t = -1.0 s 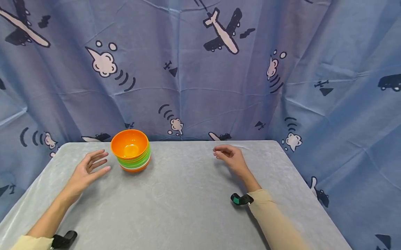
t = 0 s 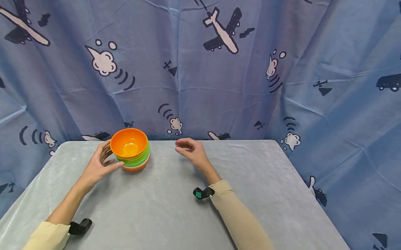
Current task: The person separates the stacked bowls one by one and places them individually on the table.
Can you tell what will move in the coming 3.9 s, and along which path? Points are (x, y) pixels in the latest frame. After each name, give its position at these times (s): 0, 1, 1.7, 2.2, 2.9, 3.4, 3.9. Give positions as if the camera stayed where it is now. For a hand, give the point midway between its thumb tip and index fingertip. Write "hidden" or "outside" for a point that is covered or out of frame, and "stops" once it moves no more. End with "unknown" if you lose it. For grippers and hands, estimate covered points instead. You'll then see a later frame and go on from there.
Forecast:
orange plastic bowl: (129, 143) (129, 143) (129, 143) (129, 144) (129, 143) (130, 143) (133, 134)
right hand: (184, 146) (152, 143) (144, 143) (142, 142) (142, 142) (142, 141) (146, 133)

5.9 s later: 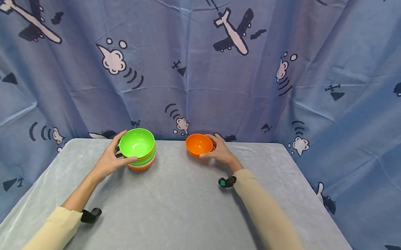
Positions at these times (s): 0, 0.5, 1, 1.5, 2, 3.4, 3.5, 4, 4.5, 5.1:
green plastic bowl: (137, 144) (137, 144) (137, 144) (137, 144) (137, 144) (137, 143) (137, 143) (137, 141) (149, 129) (174, 128)
right hand: (208, 146) (204, 146) (211, 142) (223, 135) (206, 136) (152, 142) (151, 142) (149, 140) (163, 128) (186, 126)

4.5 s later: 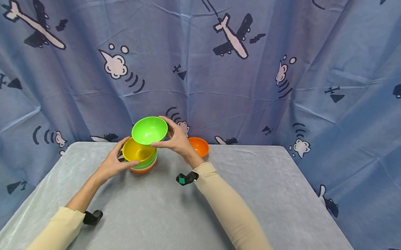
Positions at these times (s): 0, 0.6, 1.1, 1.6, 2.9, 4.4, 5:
green plastic bowl: (150, 131) (175, 130) (196, 132) (219, 137) (223, 149) stops
right hand: (164, 131) (187, 129) (209, 130) (230, 137) (235, 149) (211, 133) (181, 138)

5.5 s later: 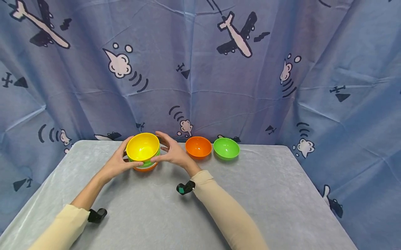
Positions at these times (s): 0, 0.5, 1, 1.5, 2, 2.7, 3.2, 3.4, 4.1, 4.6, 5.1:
yellow plastic bowl: (143, 147) (143, 147) (143, 146) (145, 138) (173, 133) (215, 135) (244, 141) (251, 144) (258, 149) (254, 150) (254, 151)
right hand: (161, 145) (156, 145) (155, 145) (159, 137) (186, 132) (226, 134) (255, 140) (262, 143) (270, 148) (266, 150) (269, 147)

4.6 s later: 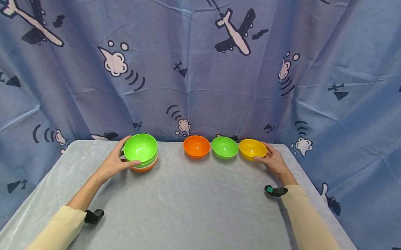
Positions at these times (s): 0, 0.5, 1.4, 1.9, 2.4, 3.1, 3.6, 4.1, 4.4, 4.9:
green plastic bowl: (140, 148) (140, 148) (140, 148) (140, 148) (140, 148) (140, 148) (141, 149) (140, 148) (141, 148) (146, 141)
right hand: (264, 149) (267, 145) (240, 139) (212, 140) (190, 143) (164, 147) (156, 147) (153, 147) (153, 146) (160, 140)

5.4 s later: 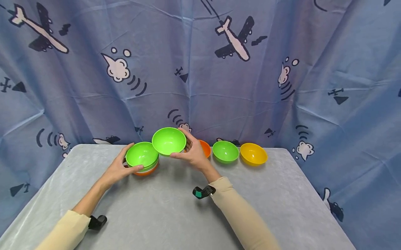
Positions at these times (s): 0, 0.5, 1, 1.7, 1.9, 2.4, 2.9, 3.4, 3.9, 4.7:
green plastic bowl: (169, 142) (192, 146) (216, 148) (248, 151) (261, 151) (283, 149) (285, 154) (283, 155) (281, 156) (279, 156)
right hand: (182, 141) (204, 145) (228, 147) (259, 151) (272, 151) (294, 149) (296, 154) (293, 155) (292, 157) (291, 145)

